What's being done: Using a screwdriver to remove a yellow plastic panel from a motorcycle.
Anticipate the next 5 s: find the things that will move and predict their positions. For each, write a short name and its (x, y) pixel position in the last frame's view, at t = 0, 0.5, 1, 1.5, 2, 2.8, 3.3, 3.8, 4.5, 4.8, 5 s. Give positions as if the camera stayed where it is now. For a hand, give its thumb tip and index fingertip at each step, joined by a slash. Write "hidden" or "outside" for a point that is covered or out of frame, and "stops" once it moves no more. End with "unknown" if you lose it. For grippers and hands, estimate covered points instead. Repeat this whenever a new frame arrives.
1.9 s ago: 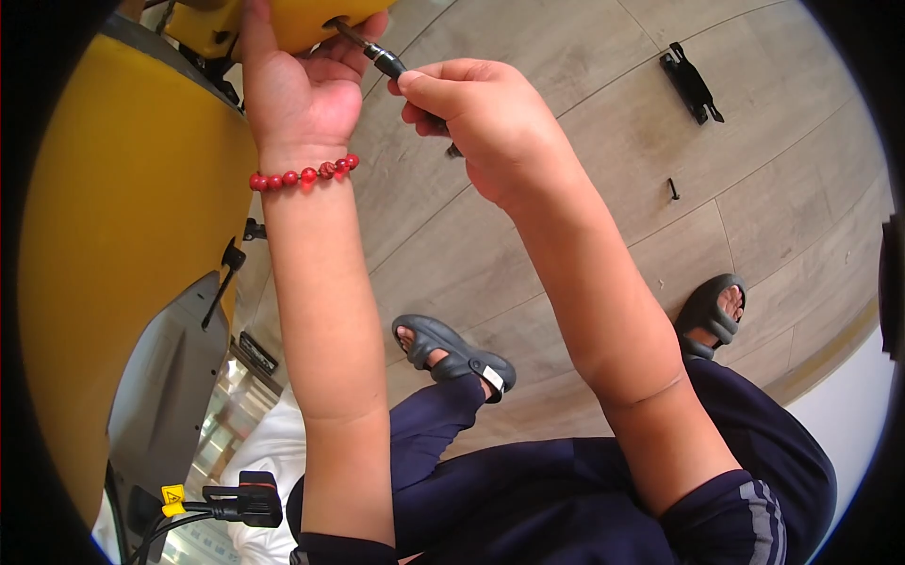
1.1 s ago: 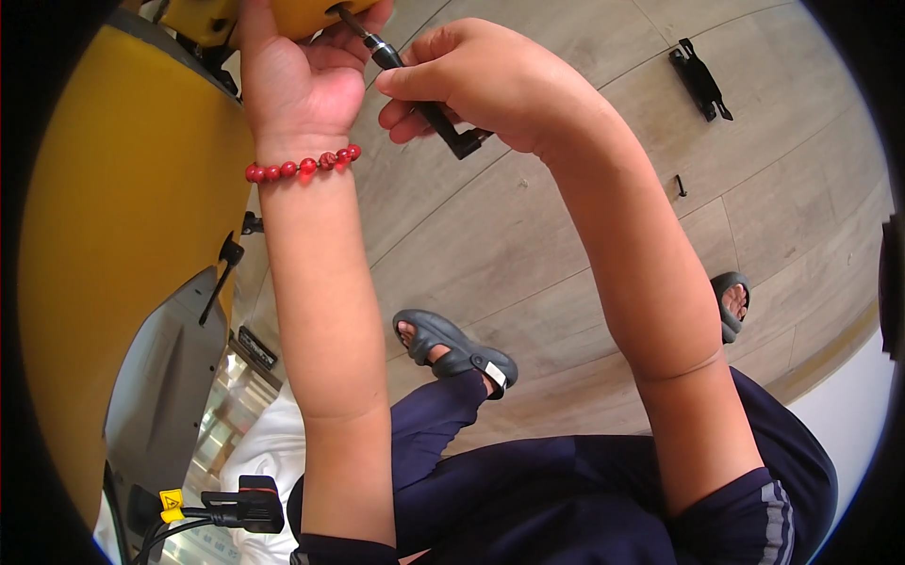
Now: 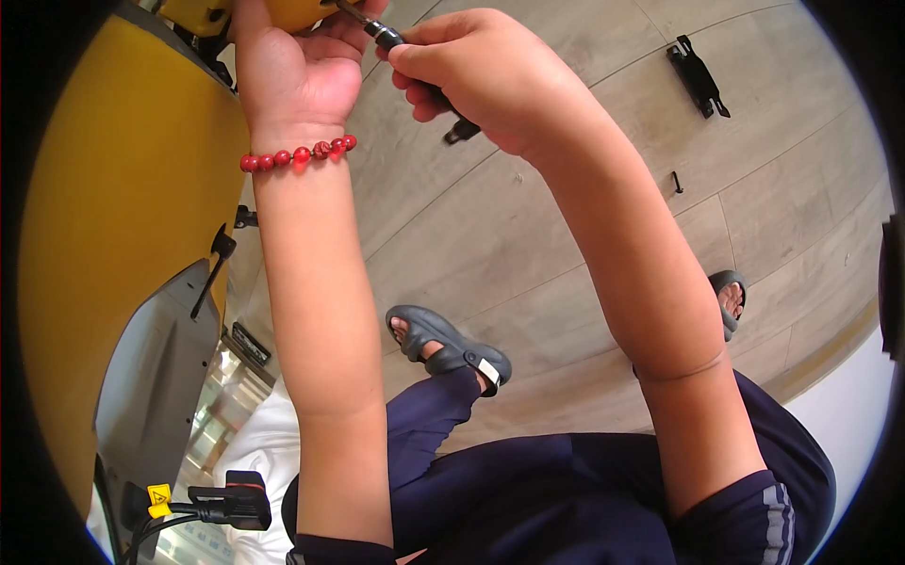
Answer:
black L-shaped screwdriver wrench: (403, 55) (397, 60) (392, 70) (398, 43) (400, 77) (524, 198) (845, 145) (843, 146) (800, 86) (771, 117) (773, 115)
long yellow plastic panel: (300, 11) (297, 12) (302, 7) (304, 4) (318, 9) (526, 31) (711, 40) (775, 63) (633, 2) (618, 56) (597, 50)
left hand: outside outside outside outside outside (357, 67)/(400, 67) outside/(586, 3) outside/(700, 9) outside (430, 54)/(495, 57) (401, 66)/(473, 64)
right hand: (399, 55)/(410, 88) (399, 49)/(407, 87) (388, 61)/(414, 77) (393, 41)/(414, 34) (388, 71)/(382, 88) (560, 189)/(535, 186) (826, 132)/(815, 114) (842, 118)/(831, 100) (783, 73)/(775, 62) (762, 113)/(756, 105) (763, 110)/(758, 105)

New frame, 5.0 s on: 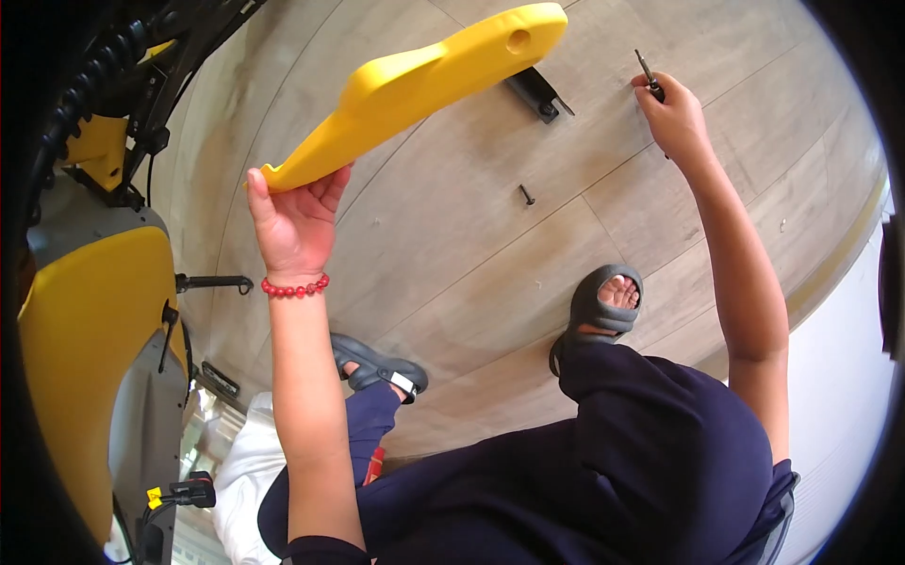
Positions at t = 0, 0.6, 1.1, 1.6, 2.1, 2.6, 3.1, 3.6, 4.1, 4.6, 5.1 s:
black L-shaped screwdriver wrench: (656, 90) (552, 161) (523, 189) (679, 51) (675, 61) (627, 52) (616, 76) (592, 73) (535, 65) (496, 35) (463, 75)
long yellow plastic panel: (413, 90) (378, 51) (415, 43) (493, 78) (506, 86) (455, 107) (334, 120) (372, 121) (377, 123) (338, 94) (338, 94)
long black screw: (526, 195) (526, 195) (558, 141) (617, 40) (586, 30) (564, 23) hidden hidden hidden (374, 19) (374, 19)
left hand: (241, 173)/(302, 145) (202, 154)/(276, 124) (213, 137)/(289, 113) (251, 143)/(326, 124) (291, 129)/(344, 127) (284, 149)/(325, 146) (245, 193)/(289, 176) (280, 182)/(327, 174) (288, 181)/(342, 194) (305, 183)/(322, 206) (314, 144)/(328, 131)
right hand: (640, 88)/(638, 84) (557, 162)/(550, 143) (531, 191)/(530, 183) (635, 54)/(620, 39) (642, 52)/(632, 35) (602, 52)/(580, 17) (604, 82)/(584, 57) (590, 93)/(561, 54) (544, 78)/(521, 56) (496, 53)/(471, 32) (482, 102)/(451, 77)

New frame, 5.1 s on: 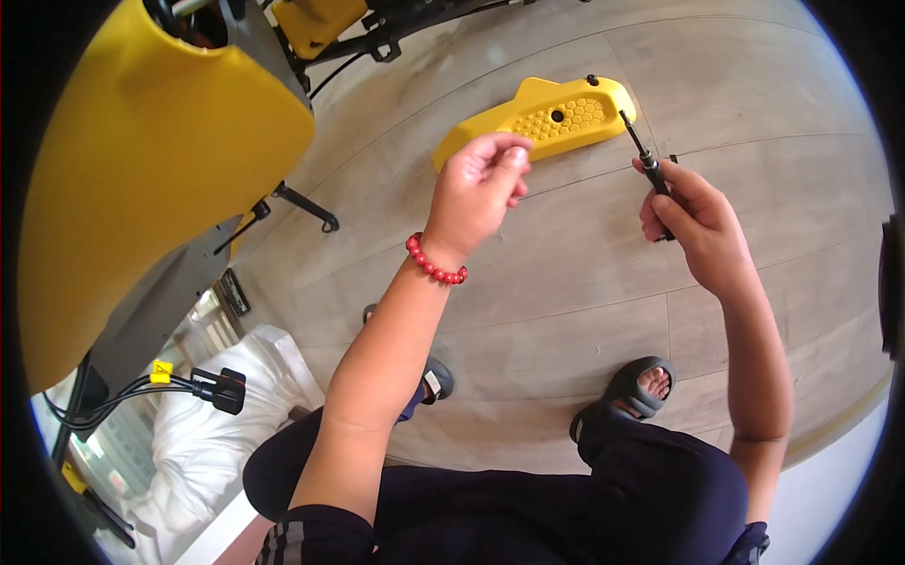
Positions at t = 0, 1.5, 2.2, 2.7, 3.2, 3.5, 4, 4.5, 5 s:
black L-shaped screwdriver wrench: (653, 172) (449, 123) (605, 53) (598, 38) (603, 38) (606, 43) (603, 58) (620, 60) (621, 92)
left hand: (519, 153)/(528, 148) (411, 86)/(439, 81) (592, 16)/(612, 28) (584, 2)/(596, 19) (591, 3)/(612, 19) outside/(611, 11) (606, 9)/(606, 22) (616, 23)/(619, 20) (614, 36)/(608, 22)
right hand: (659, 199)/(643, 167) (462, 150)/(450, 156) (618, 83)/(586, 78) (620, 68)/(585, 67) (611, 63)/(594, 61) (605, 63)/(608, 52) (598, 92)/(612, 98) (618, 84)/(628, 55) (625, 105)/(640, 75)

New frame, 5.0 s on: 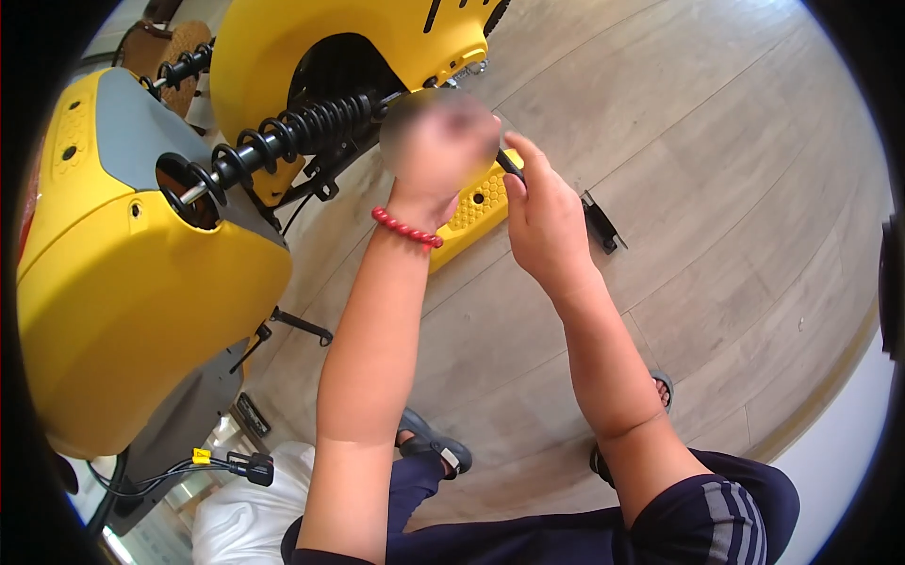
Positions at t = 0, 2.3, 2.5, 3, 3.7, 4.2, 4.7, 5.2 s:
black L-shaped screwdriver wrench: (506, 162) (493, 143) (488, 143) (487, 143) (495, 144) (488, 146) (497, 139) (496, 142)
left hand: (485, 118)/(481, 106) (476, 120)/(481, 104) (475, 117)/(482, 102) (470, 108)/(474, 97) (481, 111)/(483, 107) (485, 109)/(483, 104) (478, 104)/(480, 101) (480, 114)/(480, 107)
right hand: (510, 173)/(516, 141) (536, 167)/(496, 167) (517, 171)/(508, 156) (502, 178)/(490, 175) (516, 178)/(506, 160) (517, 173)/(516, 142) (520, 171)/(512, 156) (509, 180)/(510, 160)

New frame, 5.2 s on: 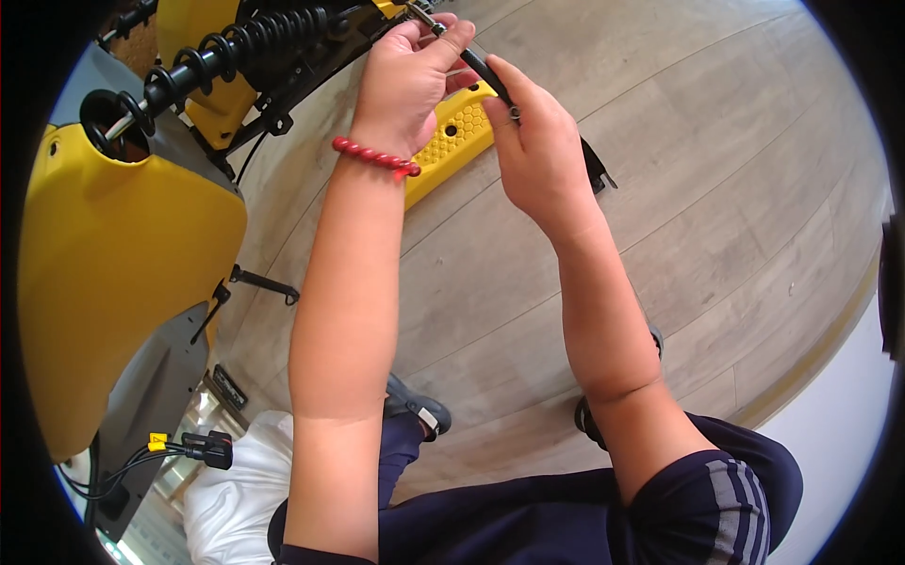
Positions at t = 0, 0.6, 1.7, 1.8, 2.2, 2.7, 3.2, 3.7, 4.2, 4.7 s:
black L-shaped screwdriver wrench: (474, 62) (473, 79) (475, 65) (469, 62) (463, 72) (478, 65) (475, 64) (517, 76) (479, 150) (464, 121)
short black bolt: outside outside outside outside outside (407, 15) (412, 33) (418, 51) (415, 190) (424, 189)
left hand: (456, 31)/(456, 25) (453, 30)/(453, 21) (452, 30)/(452, 19) (451, 28)/(451, 18) (450, 26)/(449, 19) (443, 27)/(446, 24) (400, 0)/(409, 6) (410, 59)/(435, 63) (408, 193)/(426, 207) (410, 187)/(429, 202)
right hand: (489, 101)/(489, 83) (496, 99)/(500, 76) (532, 85)/(477, 86) (513, 92)/(463, 97) (524, 83)/(484, 87) (525, 85)/(495, 73) (499, 93)/(494, 76) (544, 115)/(523, 92) (431, 201)/(414, 193) (449, 183)/(457, 182)

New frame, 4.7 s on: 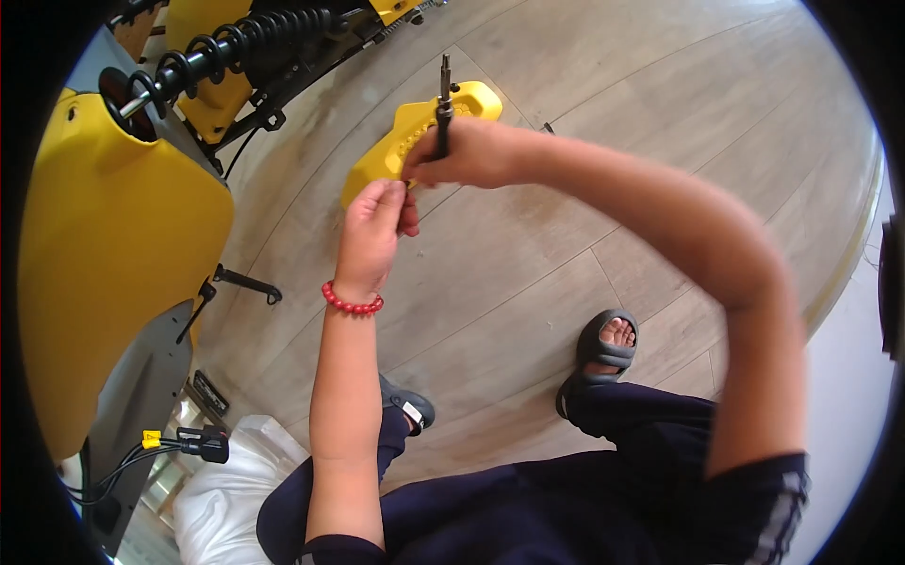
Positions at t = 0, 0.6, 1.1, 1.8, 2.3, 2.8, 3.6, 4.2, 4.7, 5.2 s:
black L-shaped screwdriver wrench: (444, 120) (617, 124) (575, 156) (581, 54) (569, 58) (570, 58) (617, 66) (623, 72) (629, 77) (612, 66)
short black bolt: (406, 184) (485, 175) (554, 173) hidden hidden (563, 60) stops
left hand: (392, 182)/(410, 196) (488, 146)/(491, 164) (541, 163)/(540, 193) (739, 16)/(748, 82) (672, 96)/(669, 143) (656, 231)/(611, 252) (682, 546)/(652, 487) (462, 255)/(471, 242) (244, 145)/(249, 137) (248, 157)/(258, 142)
right hand: (429, 178)/(436, 178) (585, 143)/(571, 136) (549, 179)/(540, 172) (581, 61)/(580, 59) (570, 65)/(569, 61) (570, 63)/(566, 58) (609, 71)/(609, 62) (621, 76)/(623, 64) (628, 82)/(628, 67) (619, 65)/(621, 42)

